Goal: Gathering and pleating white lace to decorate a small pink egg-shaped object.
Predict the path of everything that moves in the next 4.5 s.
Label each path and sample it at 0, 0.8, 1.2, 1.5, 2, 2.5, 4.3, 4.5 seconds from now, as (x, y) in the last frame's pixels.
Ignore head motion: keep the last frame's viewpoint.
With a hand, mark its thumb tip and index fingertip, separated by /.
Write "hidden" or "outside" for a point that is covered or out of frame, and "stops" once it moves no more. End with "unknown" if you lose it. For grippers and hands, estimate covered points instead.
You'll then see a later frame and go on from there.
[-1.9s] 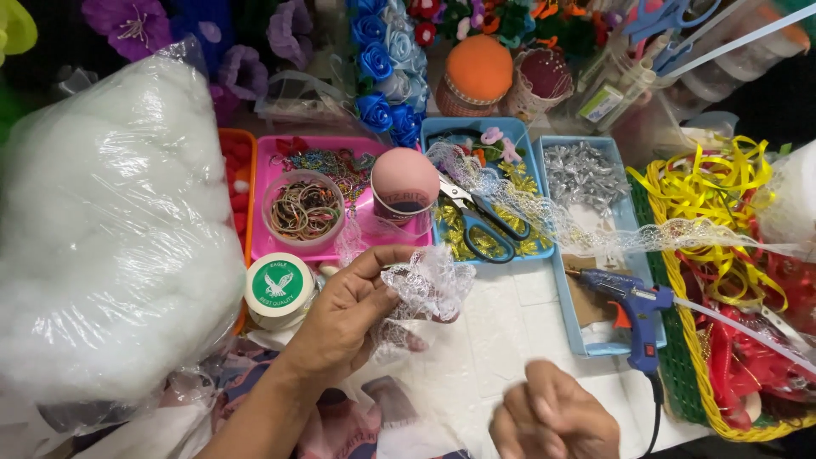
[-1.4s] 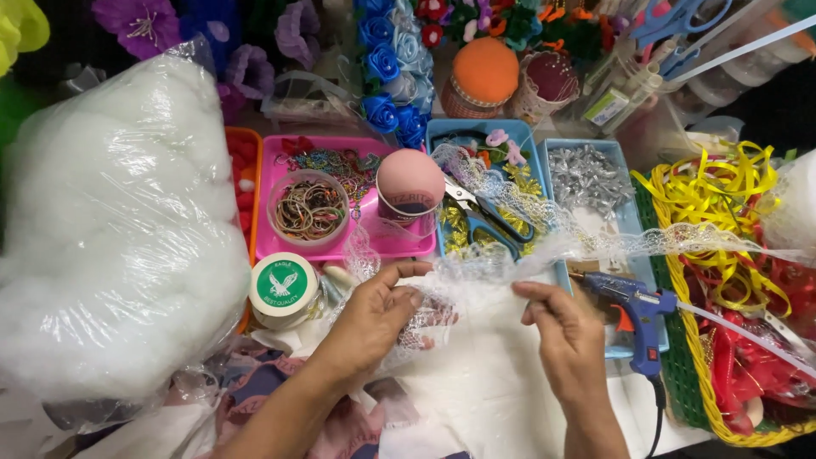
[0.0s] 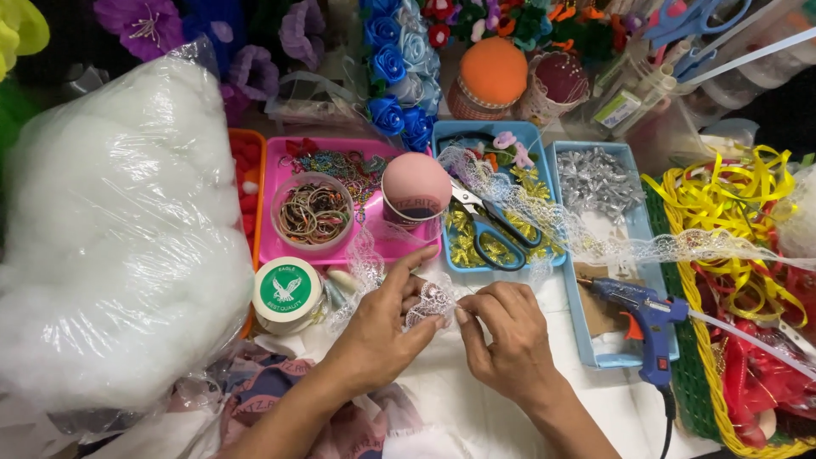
sewing needle with thread: hidden hidden (492, 281) (474, 291) (455, 316) hidden hidden hidden
left hand: (443, 321)/(439, 249) (442, 317)/(413, 325) (442, 345)/(427, 358) (450, 322)/(419, 325) (439, 305)/(441, 317) (451, 312)/(436, 323) (424, 294)/(422, 305) (428, 296)/(410, 318)
right hand: (462, 306)/(465, 310) (462, 316)/(460, 308) (484, 298)/(483, 304) (474, 306)/(473, 308) (461, 317)/(461, 307) (462, 322)/(453, 313) (741, 410)/(720, 392) (563, 366)/(552, 365)

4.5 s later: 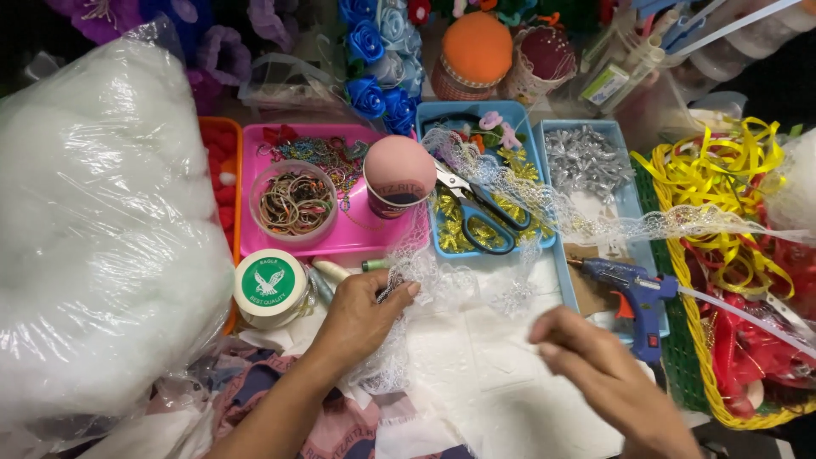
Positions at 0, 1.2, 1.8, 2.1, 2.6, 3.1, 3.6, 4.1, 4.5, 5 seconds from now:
sewing needle with thread: hidden hidden (459, 338) (467, 301) (461, 300) (456, 299) (450, 298) stops
left hand: (416, 283)/(398, 306) (414, 284)/(385, 309) (418, 284)/(396, 313) (419, 285)/(389, 313) (419, 290)/(394, 313) (420, 292)/(386, 311) (427, 295)/(415, 312) (430, 292)/(415, 310) (434, 295)/(425, 309) (433, 293)/(430, 304)
right hand: (553, 347)/(542, 347) (478, 338)/(473, 341) (485, 347)/(475, 343) (487, 308)/(488, 314) (466, 303)/(462, 303) (460, 302)/(453, 305) (462, 289)/(455, 296) (455, 291)/(451, 299) (451, 298)/(447, 305) (455, 298)/(454, 299)

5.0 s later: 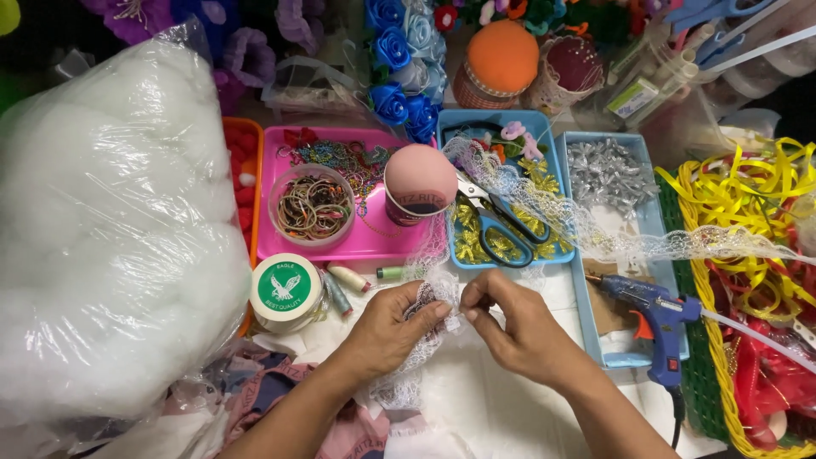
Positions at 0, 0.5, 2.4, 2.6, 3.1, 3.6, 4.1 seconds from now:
white lace strip: (444, 296) (431, 302) (452, 291) (443, 285) (444, 266) (435, 262) (441, 276)
sewing needle with thread: (459, 310) hidden hidden (566, 418) stops
left hand: (448, 304)/(444, 315) (447, 301)/(444, 317) (443, 299)/(444, 305) (432, 296)/(441, 285) (404, 274)/(417, 260) (385, 265)/(396, 260) (388, 274)/(401, 264)
right hand: (471, 311)/(470, 312) (456, 320)/(449, 318) (518, 446)/(518, 450) (531, 387)/(537, 345) (510, 311)/(493, 285) (509, 302)/(535, 303) (524, 313)/(512, 314)

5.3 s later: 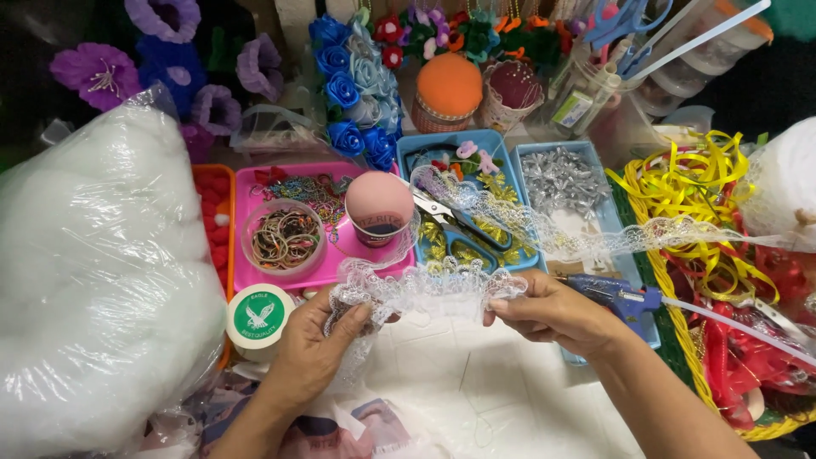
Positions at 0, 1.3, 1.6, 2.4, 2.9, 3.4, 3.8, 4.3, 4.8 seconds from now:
white lace strip: (427, 291) (515, 280) (532, 280) (529, 289) (462, 332) (457, 336) (465, 333) (484, 335) (493, 345)
left hand: (366, 307)/(379, 298) (504, 328)/(487, 294) (494, 318)/(475, 310) (444, 322)/(438, 313) (448, 343)/(464, 325) (448, 339)/(452, 310) (444, 327)/(448, 306) (453, 334)/(456, 300) (435, 344)/(466, 315)
right hand: (493, 304)/(488, 324) (534, 302)/(538, 321) (551, 288)/(556, 312) (587, 283)/(586, 310) (544, 325)/(534, 263) (472, 341)/(477, 328) (478, 323)/(514, 331) (513, 325)/(540, 336) (507, 334)/(541, 338)

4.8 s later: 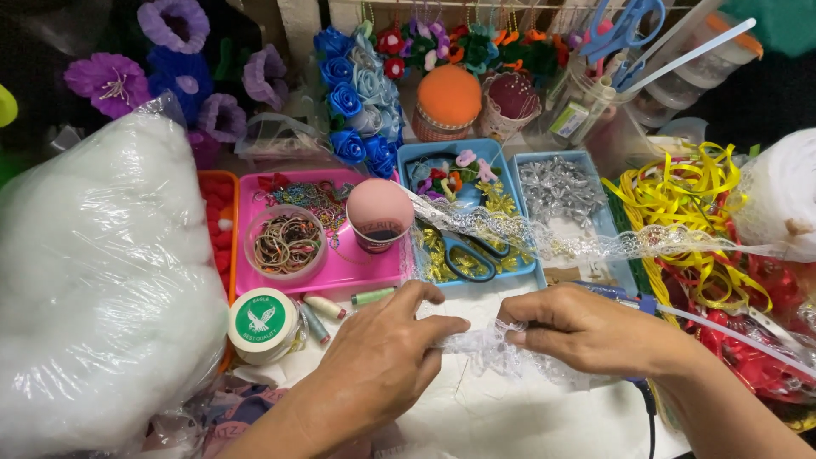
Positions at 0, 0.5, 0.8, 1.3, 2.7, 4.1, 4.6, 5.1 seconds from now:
white lace strip: (491, 349) (480, 356) (483, 366) (478, 353) (436, 332) (472, 319) (457, 208) (449, 222)
left hand: (434, 348)/(465, 320) (437, 347)/(392, 369) (426, 355)/(393, 380) (456, 350)/(450, 331) (403, 353)/(404, 357) (459, 321)/(440, 313) (411, 228)/(419, 188) (432, 252)/(440, 213)
right hand: (505, 338)/(538, 343) (505, 344)/(551, 342) (510, 347)/(554, 350) (494, 356)/(514, 348) (467, 374)/(464, 329) (559, 321)/(544, 288) (482, 232)/(467, 186) (483, 224)/(464, 216)

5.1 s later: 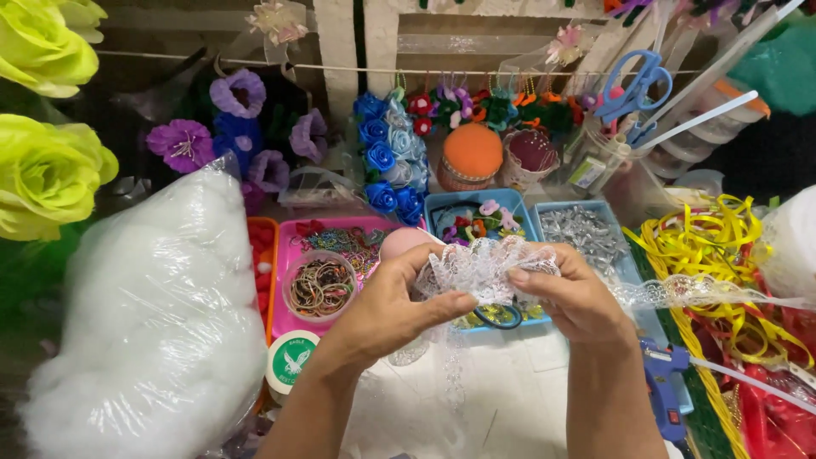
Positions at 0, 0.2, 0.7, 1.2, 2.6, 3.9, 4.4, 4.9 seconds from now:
white lace strip: (482, 272) (483, 271) (485, 267) (469, 272) (479, 290) (476, 287) (473, 284) (485, 280)
left hand: (470, 301)/(474, 263) (475, 295)/(476, 280) (465, 301)/(474, 280) (459, 294)/(466, 255) (467, 322)/(478, 250) (488, 335)/(481, 243) (469, 304)/(466, 242) (458, 303)/(464, 247)
right hand: (512, 273)/(494, 265) (508, 271)/(486, 260) (501, 267)/(497, 272) (492, 291)/(470, 211) (496, 294)/(525, 306) (487, 287)/(499, 299) (483, 290)/(491, 300) (498, 282)/(496, 288)

